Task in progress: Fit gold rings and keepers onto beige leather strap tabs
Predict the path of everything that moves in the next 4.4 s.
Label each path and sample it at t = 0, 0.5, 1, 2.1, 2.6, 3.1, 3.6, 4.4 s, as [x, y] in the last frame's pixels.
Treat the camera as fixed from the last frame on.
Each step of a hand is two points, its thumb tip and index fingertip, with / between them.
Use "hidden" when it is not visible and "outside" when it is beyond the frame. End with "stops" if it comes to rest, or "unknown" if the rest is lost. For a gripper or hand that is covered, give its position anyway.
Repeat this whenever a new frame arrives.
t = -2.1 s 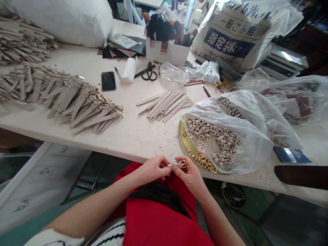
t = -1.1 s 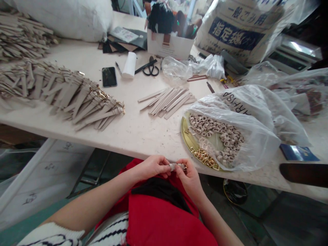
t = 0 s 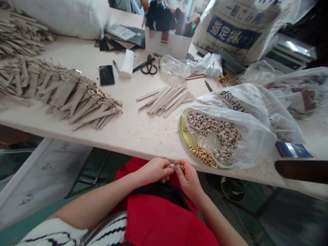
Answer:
beige leather strap with gold buckle: [172, 166] [172, 158] [155, 134] stops
beige leather strap tab: hidden hidden [159, 107] [170, 152] [168, 166] [168, 158] [172, 153] [175, 160]
small beige keeper loop: hidden hidden hidden hidden [204, 133] [204, 133] [190, 143] [182, 159]
left hand: [174, 171]/[170, 177] [173, 157]/[168, 162] [168, 114]/[165, 113] [183, 141]/[184, 146] [181, 155]/[186, 151] [181, 152]/[182, 157] [181, 148]/[180, 156] [182, 160]/[177, 168]
right hand: [176, 167]/[175, 166] [179, 156]/[175, 151] [174, 153]/[171, 148] [197, 141]/[195, 144] [206, 135]/[206, 135] [203, 134]/[203, 134] [191, 145]/[186, 139] [188, 155]/[180, 149]

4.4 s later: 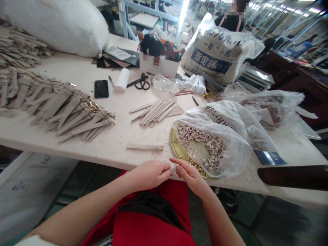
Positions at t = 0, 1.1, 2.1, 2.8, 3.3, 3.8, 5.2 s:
beige leather strap tab: [167, 172] [157, 151] [175, 148] [172, 174] [161, 178] [157, 181] [161, 201]
clear plastic bag of beige keepers: [215, 139] [215, 139] [221, 134] [216, 138] stops
gold buckle ring: hidden hidden hidden hidden hidden [194, 154] [177, 202]
left hand: [173, 172]/[168, 180] [173, 154]/[169, 153] [192, 158]/[191, 157] [179, 173]/[177, 179] [171, 174]/[171, 179] [169, 174]/[170, 178] [176, 203]/[172, 199]
right hand: [178, 166]/[171, 160] [196, 162]/[197, 160] [217, 155]/[215, 152] [189, 163]/[186, 168] [191, 158]/[189, 159] [196, 155]/[195, 155] [180, 206]/[174, 194]

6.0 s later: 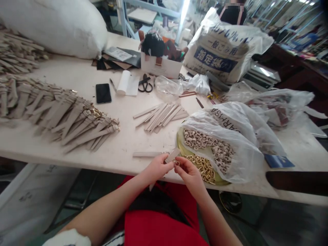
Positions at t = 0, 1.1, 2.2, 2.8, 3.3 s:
beige leather strap tab: [165, 166] [171, 175] [176, 180] [175, 177] [182, 178]
gold buckle ring: [176, 163] [176, 169] [178, 177] stops
left hand: [174, 163]/[175, 164] [178, 173]/[176, 176] [183, 179]/[177, 183] [180, 179]/[175, 182] [183, 181]/[181, 175]
right hand: [176, 167]/[176, 160] [180, 172]/[179, 170] [182, 182]/[182, 175] [182, 179]/[183, 179] [184, 183]/[182, 183]

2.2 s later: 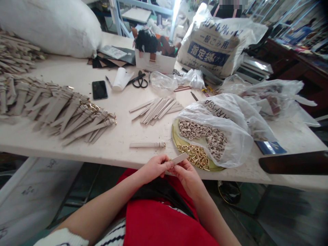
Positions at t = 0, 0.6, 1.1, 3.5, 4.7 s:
beige leather strap tab: [169, 165] [169, 162] [176, 163] [205, 175] [170, 179]
gold buckle ring: [171, 162] [170, 160] [169, 161] hidden [182, 175]
left hand: [175, 163]/[170, 168] [173, 164]/[169, 167] [176, 165]/[175, 162] unknown
right hand: [174, 166]/[174, 160] [175, 165]/[176, 164] [177, 167]/[175, 168] [192, 168]/[184, 169] [176, 172]/[176, 172]

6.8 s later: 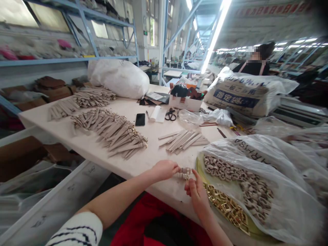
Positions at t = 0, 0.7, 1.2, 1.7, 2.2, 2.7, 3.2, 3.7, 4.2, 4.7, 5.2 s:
beige leather strap tab: hidden [175, 137] [197, 175] [198, 207] [192, 201] [188, 206] [184, 195] [192, 200] [189, 195] [187, 198] [188, 195]
gold buckle ring: hidden hidden hidden hidden hidden hidden [211, 186] [208, 187] [205, 194] [201, 204] [204, 194]
small beige keeper loop: hidden hidden hidden [228, 190] [207, 199] hidden hidden hidden hidden hidden hidden
left hand: [180, 172]/[175, 175] [180, 138]/[178, 138] [201, 178]/[201, 179] [204, 209]/[210, 204] [200, 200]/[196, 208] [199, 206]/[204, 200] [195, 187]/[193, 193] [204, 188]/[200, 194] [202, 194]/[198, 199] [198, 199]/[197, 203] [196, 193]/[195, 200]
right hand: [191, 180]/[190, 172] [190, 189]/[187, 185] [249, 184]/[250, 187] [232, 189]/[231, 193] [209, 201]/[206, 196] [207, 199]/[205, 199] [217, 189]/[214, 189] [210, 187]/[212, 193] [207, 196]/[208, 199] [202, 200]/[200, 198] [206, 196]/[206, 192]

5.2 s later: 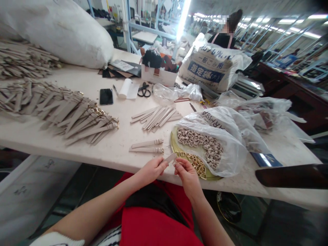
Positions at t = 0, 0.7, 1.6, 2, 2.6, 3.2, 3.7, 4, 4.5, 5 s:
beige leather strap tab: [161, 167] [164, 169] [165, 172] [163, 175] [161, 177] [162, 177] [167, 173] [171, 167] [171, 161] [171, 156]
gold buckle ring: [175, 163] [178, 164] [168, 171] [167, 172] [167, 171] [166, 170] [167, 170] [169, 165] hidden hidden
small beige keeper loop: hidden hidden hidden hidden hidden hidden hidden hidden [206, 143] [183, 153]
left hand: [168, 164]/[167, 169] [168, 169]/[166, 176] [166, 175]/[167, 174] [169, 173]/[166, 178] [170, 172]/[166, 176] [170, 173]/[166, 175] [169, 173]/[166, 177] [175, 169]/[168, 171] [178, 164]/[173, 169] [178, 156]/[174, 163]
right hand: [177, 164]/[177, 161] [179, 165]/[180, 161] [170, 173]/[171, 169] [170, 174]/[171, 171] [169, 174]/[171, 172] [172, 170]/[172, 175] [170, 174]/[173, 177] [175, 169]/[175, 172] [207, 147]/[205, 146] [185, 155]/[184, 153]

